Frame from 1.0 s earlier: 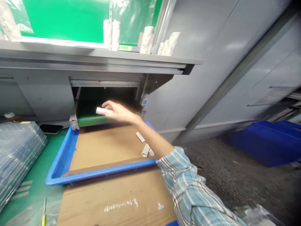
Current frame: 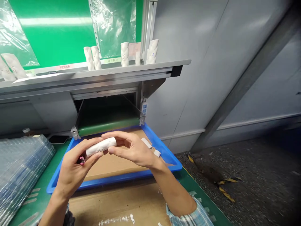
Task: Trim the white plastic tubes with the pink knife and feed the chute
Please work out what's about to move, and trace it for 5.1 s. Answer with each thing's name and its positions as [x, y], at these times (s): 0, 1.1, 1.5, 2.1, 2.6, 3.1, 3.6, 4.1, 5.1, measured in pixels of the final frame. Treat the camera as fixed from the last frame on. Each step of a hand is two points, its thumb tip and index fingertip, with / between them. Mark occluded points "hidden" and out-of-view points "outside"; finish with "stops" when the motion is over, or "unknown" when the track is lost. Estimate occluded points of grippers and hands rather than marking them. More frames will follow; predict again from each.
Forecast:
white plastic tube: [101, 147] [98, 154] [96, 153] [96, 153] [95, 153] [96, 146] [101, 149] [100, 150] [99, 152]
pink utility knife: [81, 161] [78, 171] [75, 170] [75, 169] [73, 167] [76, 159] [67, 166] [67, 167] [63, 170]
left hand: [101, 151]/[100, 140] [97, 159]/[97, 146] [96, 157]/[96, 146] [96, 157]/[96, 145] [96, 158]/[96, 145] [91, 153]/[90, 136] [95, 157]/[92, 144] [93, 157]/[93, 144] [92, 159]/[92, 144]
right hand: [107, 152]/[102, 139] [114, 138]/[97, 147] [110, 153]/[98, 147] [110, 153]/[96, 145] [110, 155]/[95, 145] [104, 151]/[98, 140] [107, 152]/[100, 145] [107, 153]/[98, 147] [106, 155]/[98, 148]

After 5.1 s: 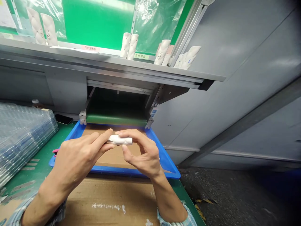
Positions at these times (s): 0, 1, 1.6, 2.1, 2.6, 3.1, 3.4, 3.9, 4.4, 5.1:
white plastic tube: [118, 140] [118, 141] [116, 137] [117, 137] [113, 136] [116, 141] stops
pink utility knife: [81, 147] [81, 146] [95, 144] [94, 144] [96, 144] [100, 141] [98, 144] [89, 149] [89, 146] [98, 147]
left hand: [112, 145]/[110, 130] [111, 145]/[109, 130] [112, 142]/[110, 131] [109, 141]/[110, 134] [109, 140]/[106, 136] [115, 147]/[103, 141] [115, 147]/[102, 144] [115, 149]/[101, 150] [115, 148]/[101, 146] [115, 148]/[109, 142]
right hand: [123, 145]/[119, 136] [123, 146]/[119, 136] [119, 145]/[121, 127] [120, 144]/[122, 122] [113, 143]/[112, 130] [116, 148]/[111, 133] [115, 148]/[108, 134] [116, 148]/[110, 134] stops

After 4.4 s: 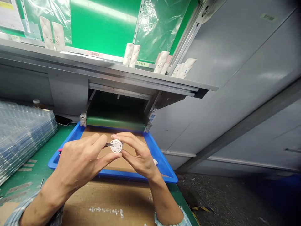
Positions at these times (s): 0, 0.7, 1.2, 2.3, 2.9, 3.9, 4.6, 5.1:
white plastic tube: [117, 146] [117, 144] [118, 146] [120, 147] [120, 148] [116, 146] [123, 143] [122, 144]
pink utility knife: [92, 148] [101, 148] [103, 146] [98, 148] [97, 150] [102, 151] [100, 149] [100, 150]
left hand: [117, 150]/[102, 148] [117, 149]/[110, 144] [117, 151]/[109, 142] [118, 151]/[104, 152] [119, 152]/[104, 155] [115, 151]/[119, 138] [113, 147]/[120, 135] [112, 147]/[120, 136]
right hand: [117, 151]/[112, 137] [116, 151]/[114, 137] [118, 150]/[115, 137] [119, 149]/[121, 141] [118, 147]/[121, 143] [115, 154]/[117, 138] [119, 145]/[124, 135] [119, 145]/[123, 137]

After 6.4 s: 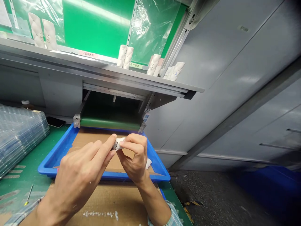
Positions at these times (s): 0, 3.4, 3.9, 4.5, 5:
white plastic tube: [119, 144] outside hidden hidden hidden
white plastic tube: hidden [137, 145] [139, 150] [126, 143] [117, 146]
pink utility knife: [96, 154] hidden hidden [88, 138] [88, 145]
right hand: [119, 143]/[120, 143] outside [146, 152]/[145, 147] [125, 140]/[126, 135] [118, 145]/[122, 134]

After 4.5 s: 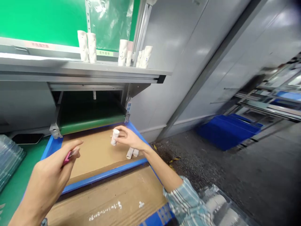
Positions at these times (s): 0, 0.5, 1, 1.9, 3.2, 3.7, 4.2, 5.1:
white plastic tube: [115, 137] [106, 146] [103, 152] [102, 150] [103, 154] stops
pink utility knife: [69, 156] [70, 165] [77, 162] [76, 169] [83, 177] [82, 177] stops
left hand: [75, 153]/[78, 144] [88, 160]/[92, 149] [94, 160]/[96, 152] [94, 162]/[96, 147] [90, 165]/[99, 149] stops
right hand: [112, 138]/[112, 132] [103, 155]/[105, 139] [104, 158]/[98, 149] [113, 154]/[102, 144] [121, 151]/[107, 151] [117, 156]/[107, 152] stops

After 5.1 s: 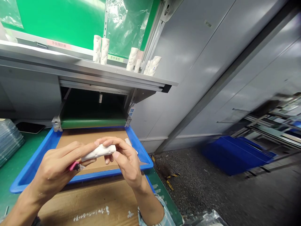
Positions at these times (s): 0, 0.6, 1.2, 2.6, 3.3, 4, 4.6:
pink utility knife: [75, 166] [72, 152] [60, 160] [71, 159] [72, 162] [72, 162] [69, 161]
left hand: [85, 158]/[97, 144] [87, 154]/[84, 135] [92, 154]/[89, 143] [90, 158]/[91, 144] [91, 154]/[89, 143] [90, 154]/[90, 142] [89, 154]/[87, 144]
right hand: [113, 152]/[104, 148] [103, 152]/[103, 139] [103, 153]/[102, 138] [103, 158]/[101, 144] [96, 157]/[101, 135] [99, 155]/[102, 134] [111, 145]/[100, 137]

